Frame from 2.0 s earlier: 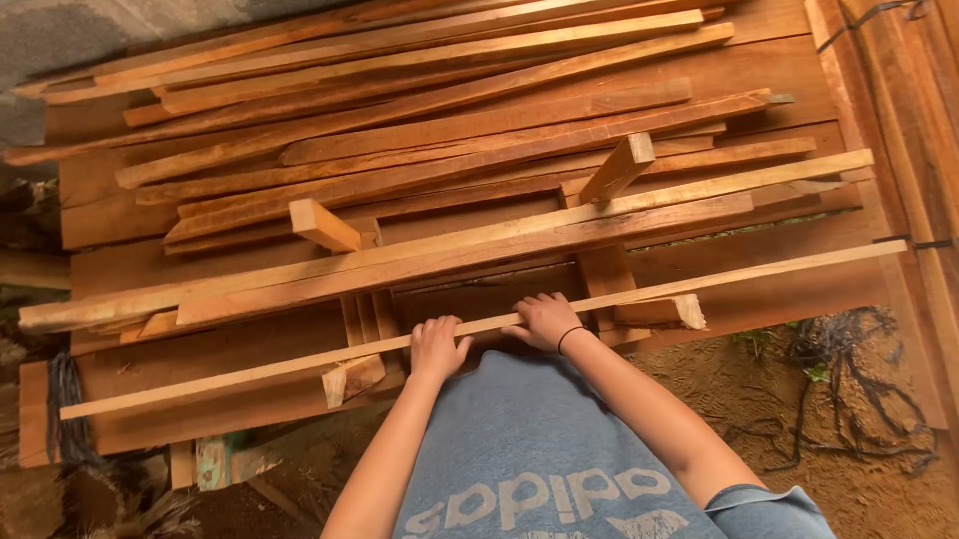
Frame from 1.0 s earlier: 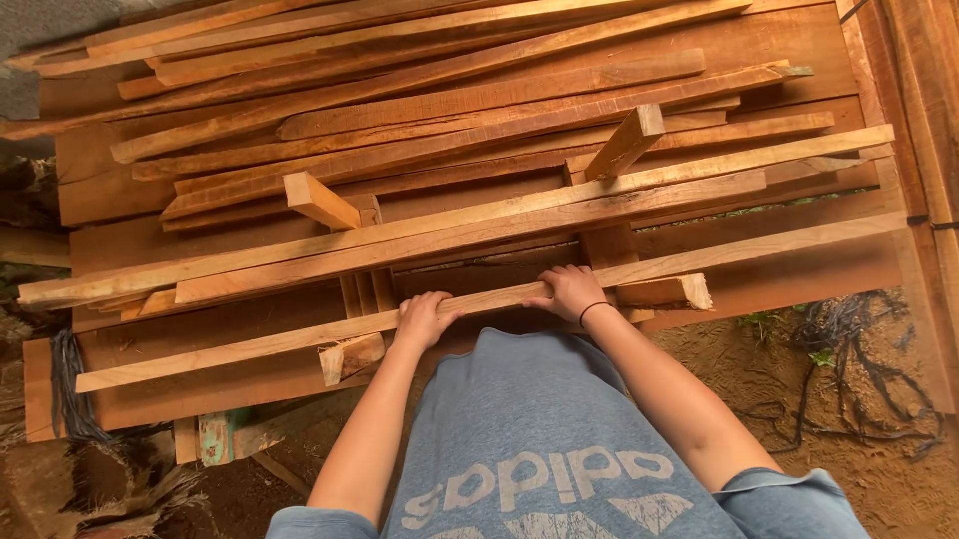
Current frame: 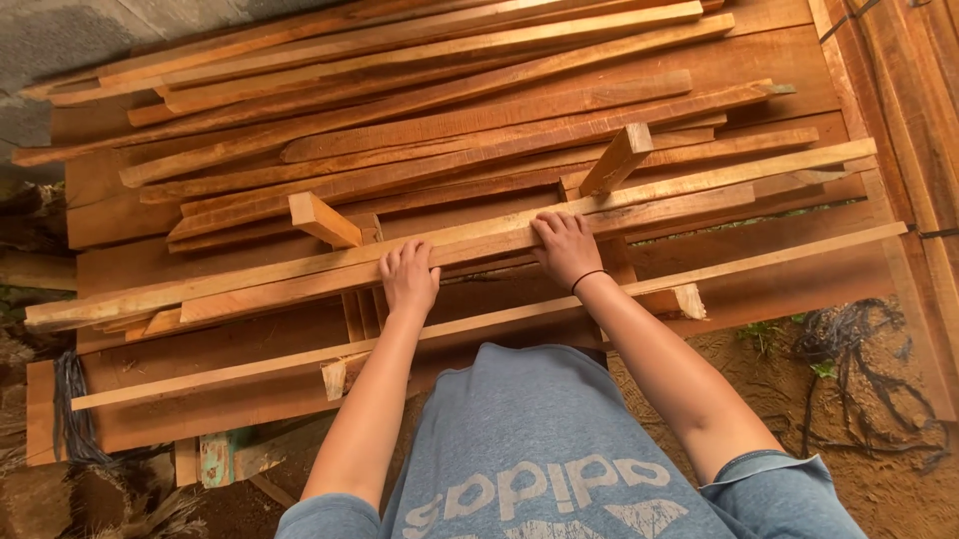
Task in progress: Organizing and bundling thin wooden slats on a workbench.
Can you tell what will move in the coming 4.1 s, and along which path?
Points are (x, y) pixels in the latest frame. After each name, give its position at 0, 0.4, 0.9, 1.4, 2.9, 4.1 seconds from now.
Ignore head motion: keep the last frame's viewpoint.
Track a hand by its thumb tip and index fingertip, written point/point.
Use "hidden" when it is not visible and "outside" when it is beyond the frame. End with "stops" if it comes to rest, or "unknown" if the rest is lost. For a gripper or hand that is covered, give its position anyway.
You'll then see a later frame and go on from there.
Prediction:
long yellowish wooden slat: (454, 234) (454, 234) (454, 234) (454, 234) (446, 238) (448, 299)
shorter pale wooden slat: (470, 249) (464, 226) (466, 231) (467, 252) stops
left hand: (437, 270)/(429, 247) (429, 247)/(411, 219) (443, 256)/(424, 227) (442, 273)/(426, 248) (442, 246)/(434, 243) (462, 305)/(449, 294)
right hand: (537, 249)/(535, 222) (538, 226)/(546, 193) (524, 237)/(531, 206) (536, 256)/(532, 217) (501, 237)/(510, 219) (516, 297)/(518, 279)

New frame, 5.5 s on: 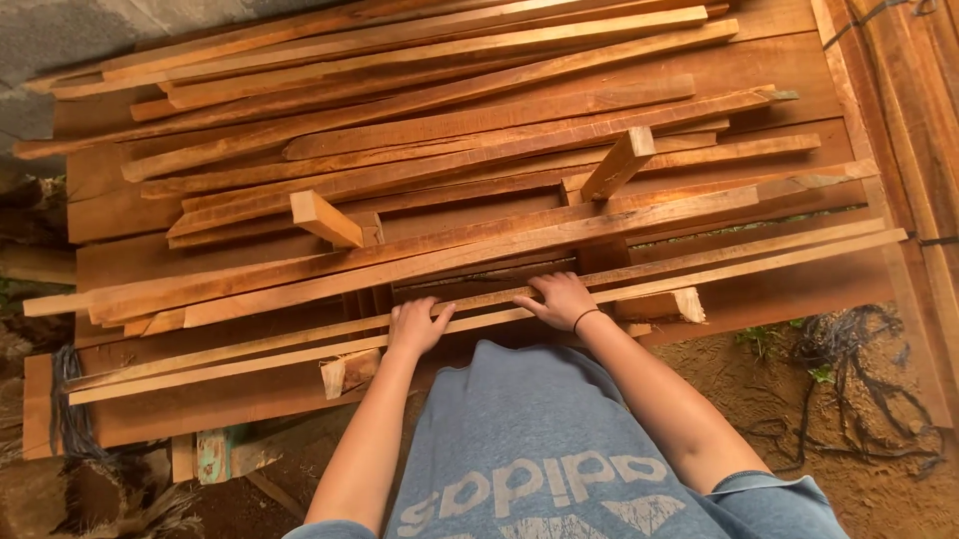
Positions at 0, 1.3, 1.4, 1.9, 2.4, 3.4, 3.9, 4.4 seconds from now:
shorter pale wooden slat: (474, 252) (474, 252) (474, 252) (475, 255) (479, 309) (469, 311) stops
left hand: (451, 306)/(438, 303) (462, 335)/(441, 310) (463, 336)/(439, 310) (432, 280)/(426, 256) (453, 325)/(439, 297) (456, 334)/(439, 317) (443, 292)/(415, 264) (437, 290)/(427, 286)
right hand: (516, 300)/(532, 285) (522, 321)/(531, 292) (521, 323)/(529, 292) (543, 255)/(544, 227) (535, 325)/(540, 276) (530, 321)/(538, 297) (524, 275)/(539, 232) (530, 269)/(538, 266)

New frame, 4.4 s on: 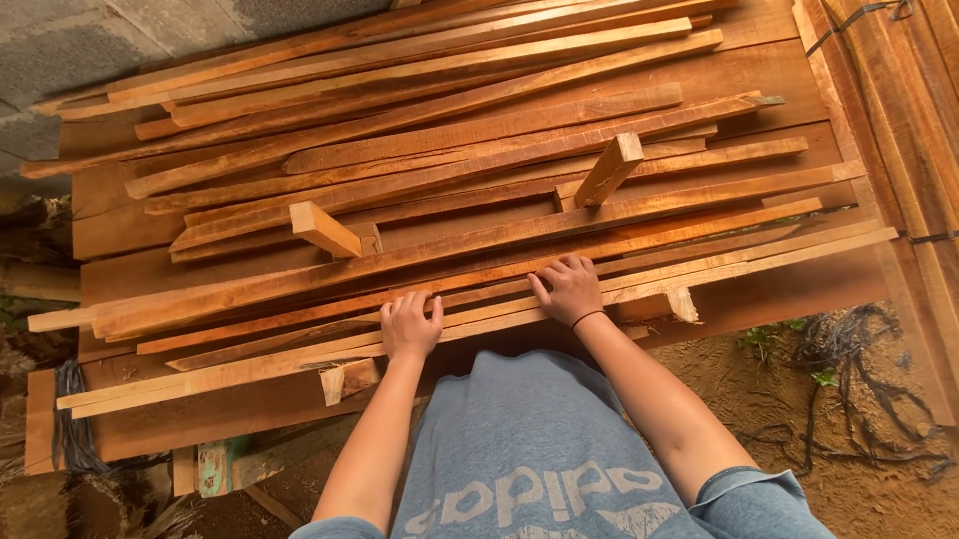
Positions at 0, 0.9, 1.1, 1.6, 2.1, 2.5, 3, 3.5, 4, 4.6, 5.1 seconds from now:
right hand: (530, 277)/(538, 275) (527, 284)/(543, 278) (531, 284)/(542, 271) (532, 294)/(538, 275) (534, 292)/(540, 285) (528, 284)/(533, 255) (525, 284)/(534, 259) (532, 282)/(534, 260) (533, 283)/(534, 262) (532, 284)/(535, 269) (528, 295)/(536, 274)

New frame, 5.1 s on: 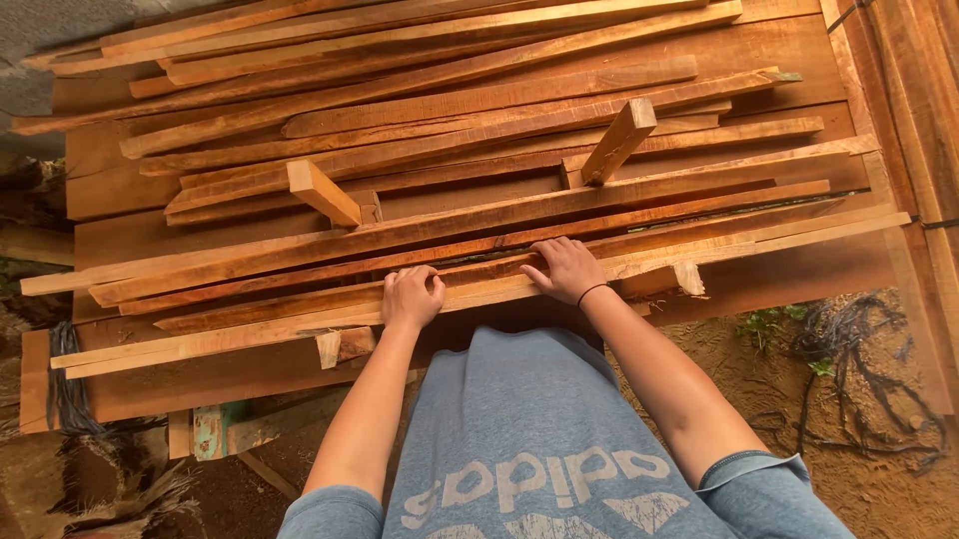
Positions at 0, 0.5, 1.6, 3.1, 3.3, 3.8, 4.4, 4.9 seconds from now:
orange wooden slat: (478, 246) (478, 246) (474, 252) (480, 271) stops
brown wooden slat: (477, 220) (477, 220) (477, 220) (477, 220) (477, 220) (477, 220) (470, 255) (472, 262)
left hand: (434, 281)/(434, 277) (439, 282)/(423, 255) (440, 270)/(422, 257) (437, 265)/(430, 284) (432, 267)/(429, 274) (455, 273)/(406, 216) (444, 263)/(428, 257) (443, 260)/(428, 257)
right hand: (526, 269)/(534, 249) (523, 269)/(531, 234) (519, 261)/(528, 230) (517, 268)/(529, 267) (521, 249)/(526, 250) (517, 245)/(532, 193) (523, 241)/(530, 235) (519, 245)/(530, 237)

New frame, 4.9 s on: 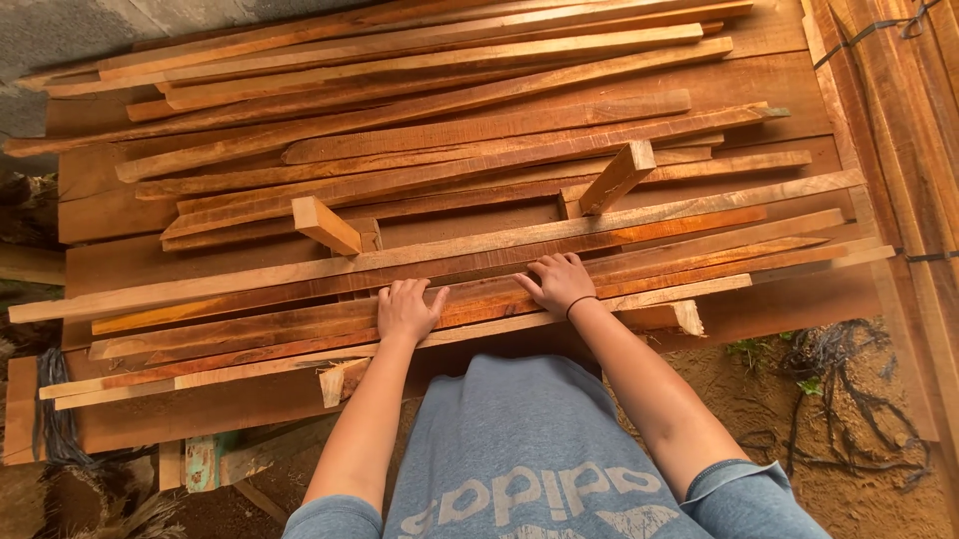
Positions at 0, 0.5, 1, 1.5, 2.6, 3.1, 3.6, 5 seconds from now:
brown wooden slat: (472, 293) (472, 293) (477, 282) (482, 281) (480, 272) (477, 265) (472, 266) (480, 287)
left hand: (443, 289)/(427, 285) (438, 289)/(427, 289) (426, 290)/(425, 289) (431, 299)/(428, 289) (440, 305)/(432, 290) (444, 309)/(432, 290) (444, 306)/(430, 294) (437, 311)/(426, 289)
right hand: (518, 277)/(529, 267) (522, 276)/(528, 271) (526, 274)/(530, 268) (521, 280)/(530, 264) (516, 275)/(516, 257) (515, 283)/(521, 275) (508, 304)/(517, 282) (511, 277)/(521, 282)

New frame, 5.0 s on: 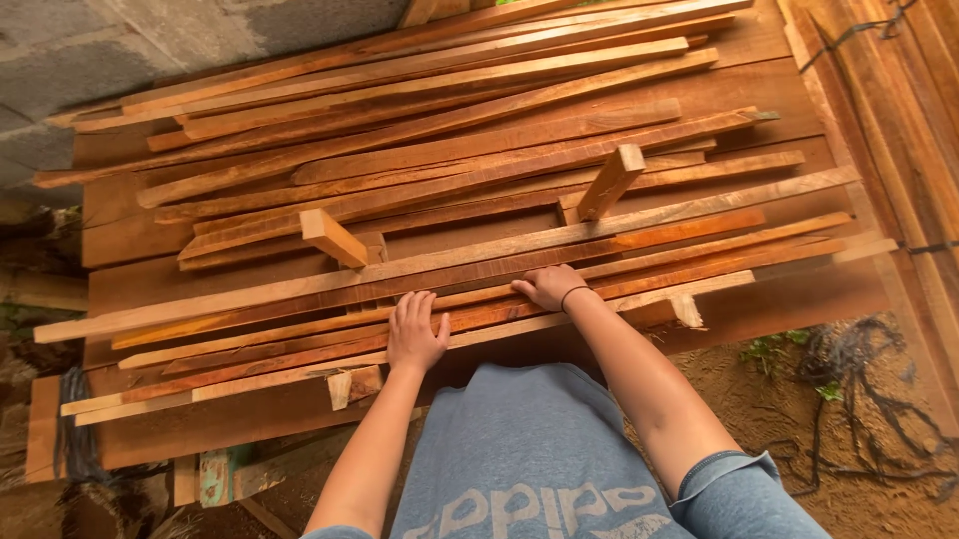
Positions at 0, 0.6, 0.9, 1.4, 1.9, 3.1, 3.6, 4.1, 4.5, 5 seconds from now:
dark orange wooden slat: (445, 277) (445, 277) (445, 277) (443, 295) (452, 307) (459, 305) stops
long pale wooden slat: (450, 256) (450, 256) (450, 256) (450, 256) (450, 256) (450, 256) (446, 284) (459, 289) (456, 292) (441, 301)
left hand: (444, 317)/(433, 296) (437, 293)/(432, 297) (442, 298)/(433, 281) (442, 295)/(436, 294) (447, 301)/(442, 300) (450, 303)/(443, 310) (452, 302)/(435, 279) (449, 300)/(433, 283) (434, 302)/(429, 291) (445, 305)/(428, 278)
right hand: (516, 284)/(527, 288) (521, 284)/(526, 261) (518, 292)/(529, 264) (519, 289)/(536, 269) (518, 300)/(528, 281) (498, 257)/(518, 223) (500, 271)/(520, 276) (505, 289)/(513, 272) (502, 293)/(503, 271) (500, 302)/(507, 275)

